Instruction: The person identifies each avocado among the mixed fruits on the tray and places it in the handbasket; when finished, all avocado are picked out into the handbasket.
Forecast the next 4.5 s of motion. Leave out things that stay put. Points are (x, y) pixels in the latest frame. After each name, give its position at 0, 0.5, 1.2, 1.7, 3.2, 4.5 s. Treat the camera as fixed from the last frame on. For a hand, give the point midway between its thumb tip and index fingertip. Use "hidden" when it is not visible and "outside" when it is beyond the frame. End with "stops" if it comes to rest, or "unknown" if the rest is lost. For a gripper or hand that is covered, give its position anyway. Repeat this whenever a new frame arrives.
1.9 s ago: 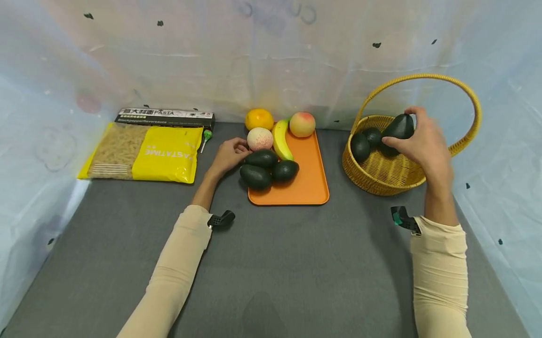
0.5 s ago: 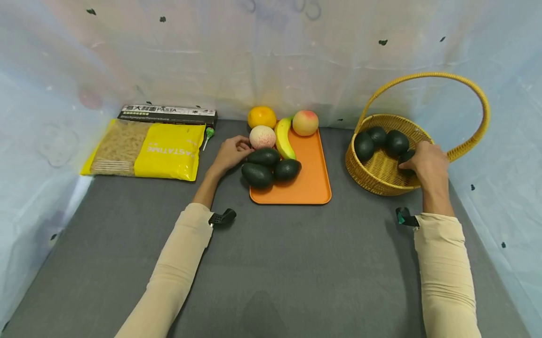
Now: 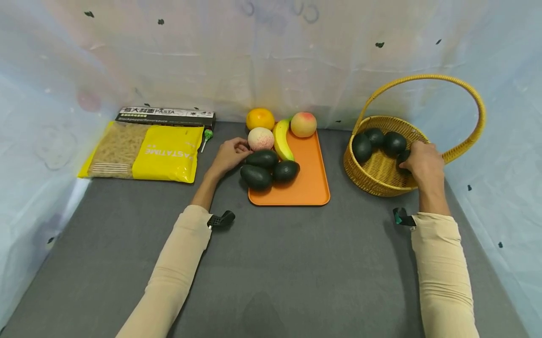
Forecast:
dark green avocado: (286, 172) (286, 172) (286, 172) (286, 172) (286, 173) (314, 164)
right hand: (406, 160) (403, 158) (373, 144) (339, 147) (278, 167) (308, 165)

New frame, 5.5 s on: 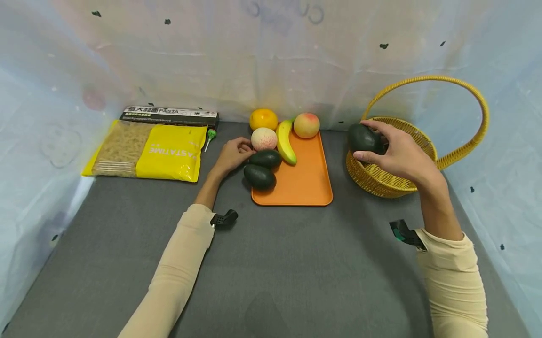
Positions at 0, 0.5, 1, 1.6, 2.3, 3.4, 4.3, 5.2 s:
dark green avocado: (367, 140) (400, 135) (392, 147) (388, 149) (388, 152) (387, 157) hidden (390, 158)
right hand: (356, 138) (394, 134) (389, 148) (387, 150) (384, 152) (386, 145) (344, 137) (273, 174)

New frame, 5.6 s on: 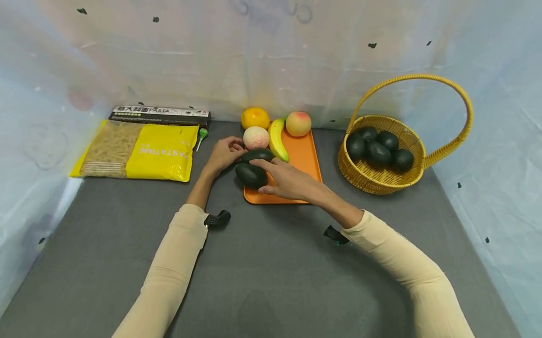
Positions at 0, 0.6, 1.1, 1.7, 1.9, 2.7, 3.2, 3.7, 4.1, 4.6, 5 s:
dark green avocado: (251, 176) (251, 175) (255, 175) (283, 151) (296, 144) (359, 125) (378, 139) (375, 162) (365, 167) stops
right hand: (250, 178) (244, 177) (249, 177) (278, 153) (293, 144) (356, 122) (377, 131) (375, 159) (365, 168) (367, 166) (366, 161)

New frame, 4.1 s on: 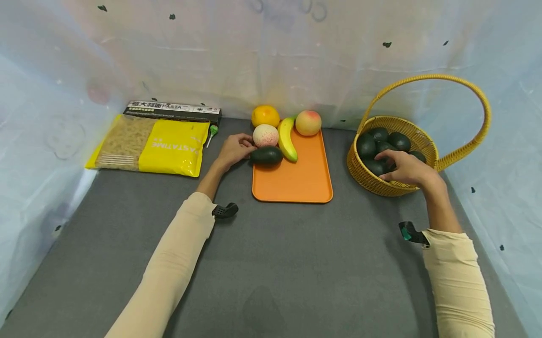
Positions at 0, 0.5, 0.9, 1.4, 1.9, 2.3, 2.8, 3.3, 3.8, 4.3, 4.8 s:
dark green avocado: (267, 156) (267, 156) (267, 156) (267, 156) (267, 156) (267, 156) (268, 158) (272, 160) (292, 153) (337, 143) (404, 150)
right hand: (375, 169) (378, 167) (376, 162) (346, 152) (296, 153) (271, 156) (263, 159) (269, 162) (289, 155) (334, 145) (403, 150)

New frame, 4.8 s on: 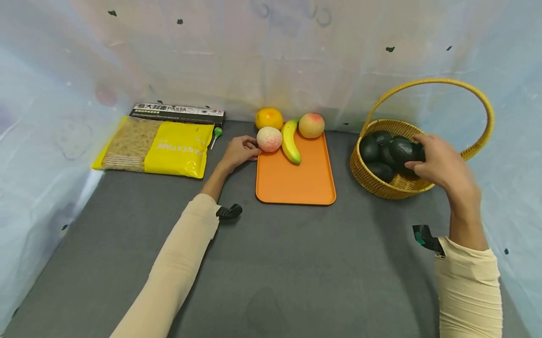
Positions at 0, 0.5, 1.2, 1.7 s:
dark green avocado: (406, 152) (409, 179) stops
left hand: (256, 147) (256, 146) (255, 148) (277, 86)
right hand: (406, 152) (408, 179) (398, 168) (324, 87)

